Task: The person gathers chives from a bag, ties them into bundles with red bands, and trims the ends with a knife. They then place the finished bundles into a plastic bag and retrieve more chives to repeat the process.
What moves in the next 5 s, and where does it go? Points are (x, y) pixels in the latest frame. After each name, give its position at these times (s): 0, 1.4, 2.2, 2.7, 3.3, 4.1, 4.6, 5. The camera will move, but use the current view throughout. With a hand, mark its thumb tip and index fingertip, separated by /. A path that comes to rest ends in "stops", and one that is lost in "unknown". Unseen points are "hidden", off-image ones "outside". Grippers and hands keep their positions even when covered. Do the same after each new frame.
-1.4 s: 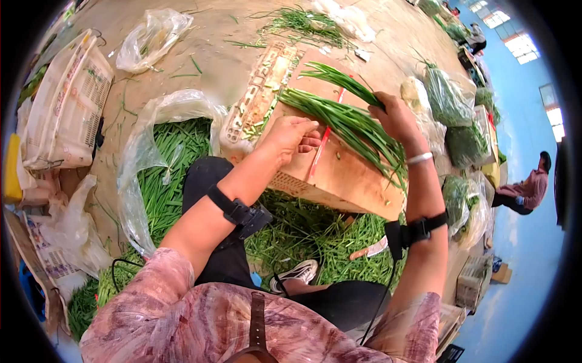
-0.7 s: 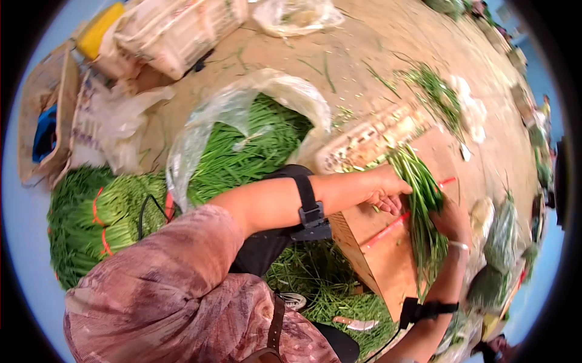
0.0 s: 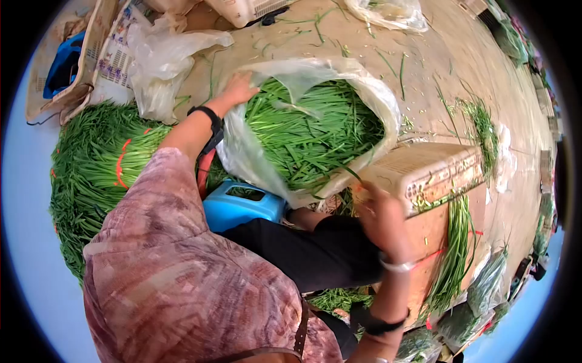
large bunch of long chives: hidden (294, 131) (294, 131) (293, 126) (295, 127) (298, 124) (310, 121) (312, 117)
left hand: (259, 90)/(250, 72) (263, 158)/(249, 125) (249, 145)/(259, 119) (252, 137)/(253, 119) (253, 136)/(254, 117) (258, 140)/(254, 128) (271, 135)/(273, 128) (265, 133)/(273, 129)
right hand: (358, 205)/(363, 182) (278, 184)/(280, 179) (282, 182)/(281, 178) (280, 179)/(280, 177) (271, 180)/(276, 171) (268, 177)/(273, 167) (278, 149)/(282, 138) (265, 138)/(276, 91)

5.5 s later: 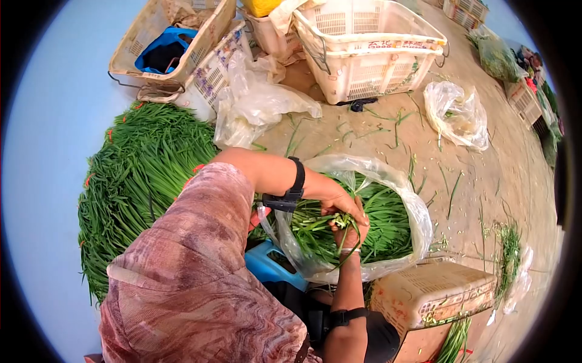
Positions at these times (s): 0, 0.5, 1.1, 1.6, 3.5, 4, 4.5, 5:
large bunch of long chives: (362, 222) (364, 220) (375, 223) (365, 223) (397, 232) outside hidden outside
left hand: (369, 220)/(344, 225) (357, 186)/(355, 172) (321, 213)/(323, 196) (342, 229)/(348, 213) (325, 224)/(331, 212) (332, 236)/(338, 209) outside unknown
right hand: (347, 210)/(354, 196) (344, 215)/(356, 201) (361, 215)/(369, 206) (351, 214)/(361, 205) (430, 239)/(442, 231) unknown

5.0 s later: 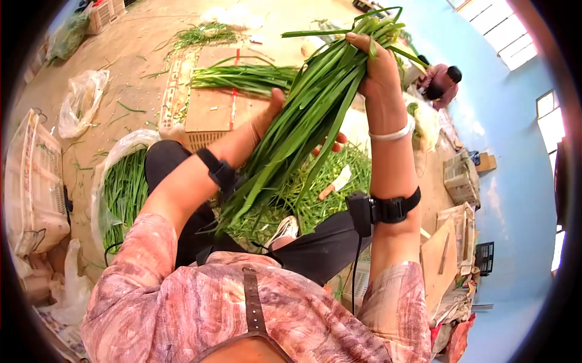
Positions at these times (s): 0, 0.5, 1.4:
large bunch of long chives: (307, 113) (287, 161) (308, 149)
left hand: (274, 88)/(341, 114) (255, 168)/(303, 183) (268, 197)/(277, 186)
right hand: (350, 35)/(347, 36) (315, 90)/(314, 91) (368, 133)/(361, 125)

